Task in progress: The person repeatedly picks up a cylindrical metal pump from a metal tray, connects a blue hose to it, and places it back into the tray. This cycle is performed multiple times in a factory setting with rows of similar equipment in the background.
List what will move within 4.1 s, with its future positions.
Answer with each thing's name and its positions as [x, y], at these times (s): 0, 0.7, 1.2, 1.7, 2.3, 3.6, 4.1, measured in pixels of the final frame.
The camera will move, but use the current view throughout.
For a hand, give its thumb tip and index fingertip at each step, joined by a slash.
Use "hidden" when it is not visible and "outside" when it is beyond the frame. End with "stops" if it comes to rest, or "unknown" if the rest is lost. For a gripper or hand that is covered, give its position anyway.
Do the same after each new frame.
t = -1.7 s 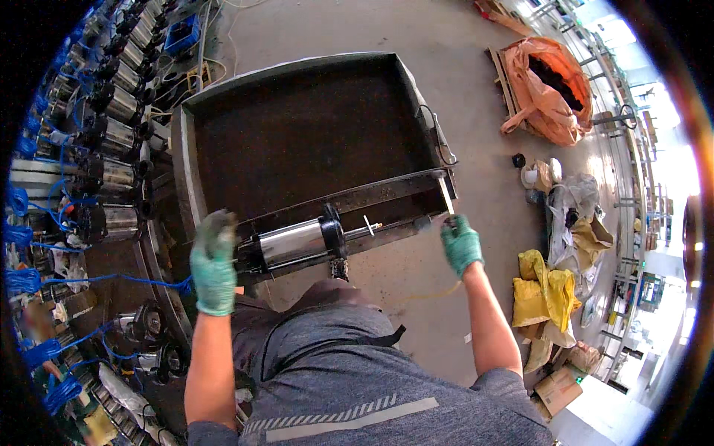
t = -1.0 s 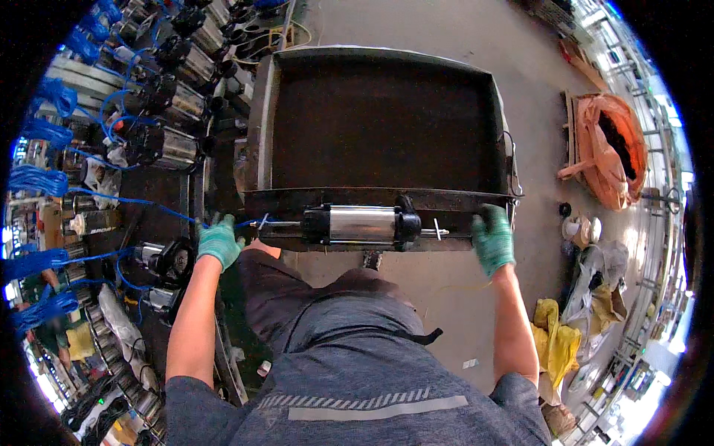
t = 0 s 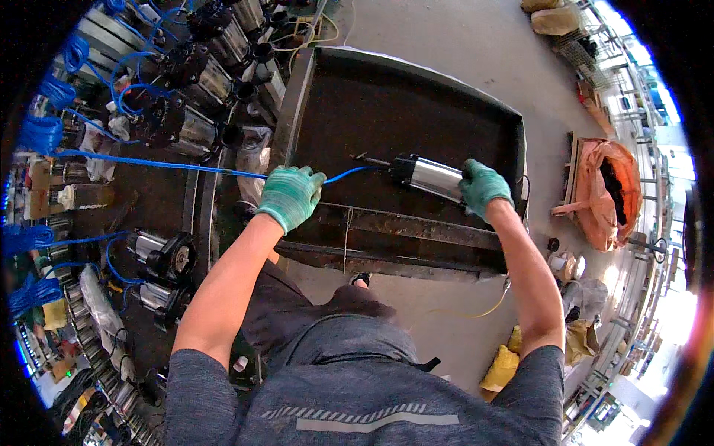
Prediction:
steel and black pump with blue cable: [433, 178] [395, 165] [397, 167] stops
left hand: [316, 188]/[320, 178] [309, 177]/[307, 175] [306, 174]/[302, 171] [302, 172]/[296, 173] [301, 172]/[294, 172] stops
right hand: [465, 181]/[467, 172] [427, 170]/[431, 157] [479, 203]/[483, 204] [482, 201]/[483, 214] stops

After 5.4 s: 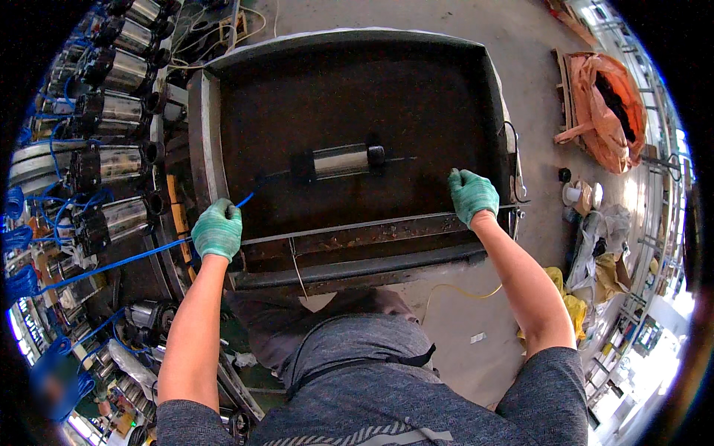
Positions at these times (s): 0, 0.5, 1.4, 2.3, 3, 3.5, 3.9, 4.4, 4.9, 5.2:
steel and black pump with blue cable: [339, 162] [339, 162] [338, 163] [333, 163] [352, 180] [333, 285] [337, 276] [336, 268] stops
metal T-handle fitting: hidden hidden hidden hidden [225, 324] [225, 324] [225, 324] [241, 321] [245, 301] [247, 309]
left hand: [233, 207]/[229, 209] [232, 207]/[229, 208] [235, 205]/[232, 206] [241, 202]/[238, 203] [176, 210]/[182, 205] [131, 297]/[140, 290] [185, 303]/[179, 299] [244, 278]/[239, 258] [241, 252]/[241, 248] [258, 278]/[250, 260]
right hand: [454, 171]/[459, 183] [454, 171]/[459, 182] [456, 170]/[463, 182] [377, 152]/[391, 134] [417, 159]/[418, 139] [401, 244]/[400, 234] [383, 263]/[387, 248] stops

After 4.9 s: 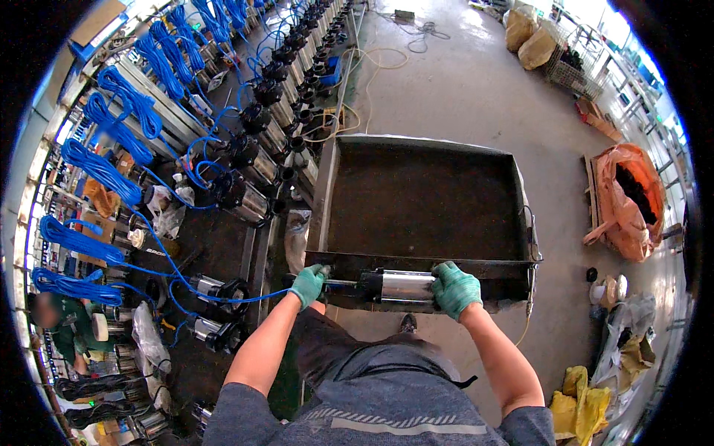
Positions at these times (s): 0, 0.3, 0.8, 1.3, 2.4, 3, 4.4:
left hand: [328, 268]/[325, 269] [334, 292]/[334, 275] [333, 279]/[330, 272] [330, 274]/[331, 278] [321, 276]/[323, 280] [291, 263]/[285, 268] [371, 303]/[367, 270]
right hand: [435, 281]/[437, 275] [436, 281]/[438, 275] [437, 281]/[438, 274] [438, 282]/[439, 276] [440, 281]/[441, 274] [439, 282]/[439, 275] [454, 295]/[460, 304]

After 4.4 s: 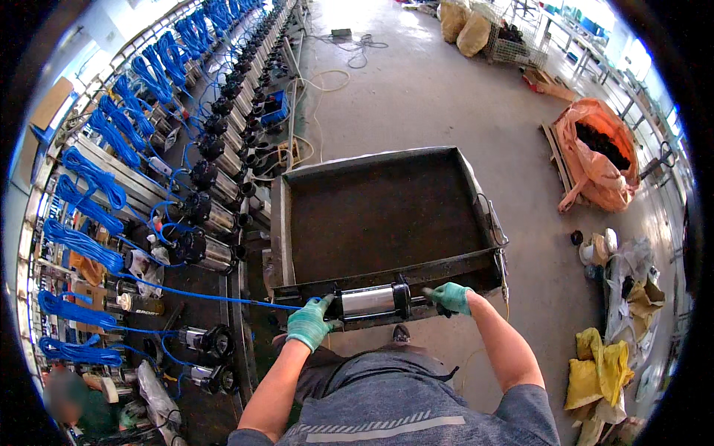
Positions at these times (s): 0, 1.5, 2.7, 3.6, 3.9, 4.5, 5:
steel and black pump with blue cable: [368, 302] [367, 300] [422, 291] [432, 289] [433, 287] [359, 301] [424, 290]
metal T-handle fitting: [423, 299] [427, 297] [501, 274] hidden hidden hidden hidden
left hand: [341, 325]/[331, 295] [340, 324]/[327, 295] [296, 329]/[310, 323] [354, 331]/[354, 326] [348, 323]/[348, 323] [257, 303]/[266, 315] [325, 299]/[326, 312]
right hand: [423, 299]/[432, 307] [434, 284]/[424, 289] [497, 277]/[500, 276] [454, 278]/[454, 272] [455, 277]/[455, 270] [396, 293]/[402, 279] [447, 284]/[447, 274]

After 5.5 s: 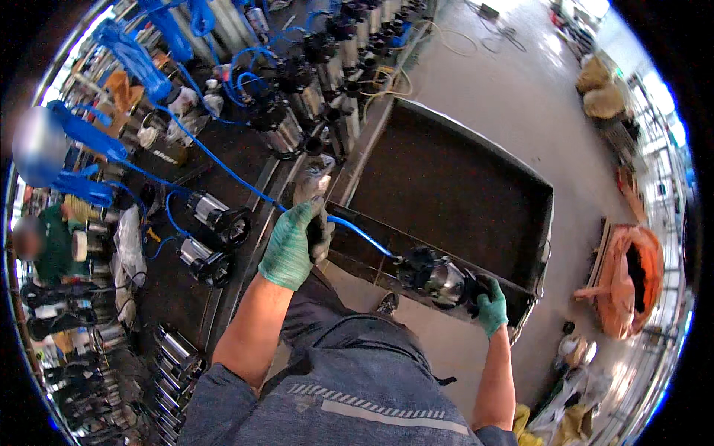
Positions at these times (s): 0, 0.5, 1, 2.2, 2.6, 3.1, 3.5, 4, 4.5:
steel and black pump with blue cable: [435, 279] [285, 188] [231, 180] [236, 176] stops
steel and black pump with blue cable: [278, 127] [278, 127] [278, 127] [303, 147] [385, 261] [410, 273] [409, 271] [398, 262] [402, 263]
metal T-handle fitting: hidden hidden hidden hidden hidden hidden hidden [515, 320] [481, 301]
left hand: [316, 200]/[320, 223] [182, 153]/[190, 163] [199, 170]/[194, 173] [264, 118]/[285, 143] [322, 207]/[336, 226] [354, 237]/[354, 250] [364, 253]/[356, 246] [373, 268]/[358, 244] [379, 269]/[363, 246]
right hand: [476, 294]/[475, 278] [330, 197]/[331, 194] [231, 182]/[238, 181] [395, 246]/[389, 244] [438, 288]/[436, 269] [452, 285]/[460, 272] [463, 292]/[469, 281] [510, 318]/[512, 324] [490, 310]/[488, 304]

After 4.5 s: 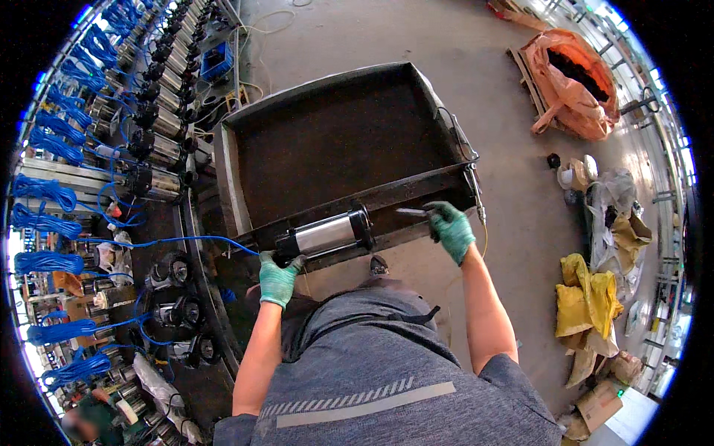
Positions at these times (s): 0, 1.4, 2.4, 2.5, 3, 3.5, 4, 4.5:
metal T-handle fitting: [415, 212] [383, 225] [390, 223] [388, 221] [390, 223] [389, 222] stops
right hand: [430, 213]/[426, 209] [390, 211]/[395, 214] [398, 203]/[393, 219] [392, 205]/[391, 221] [395, 219]/[388, 217] [401, 220]/[391, 209] [392, 211]/[389, 212] [399, 232]/[384, 217]

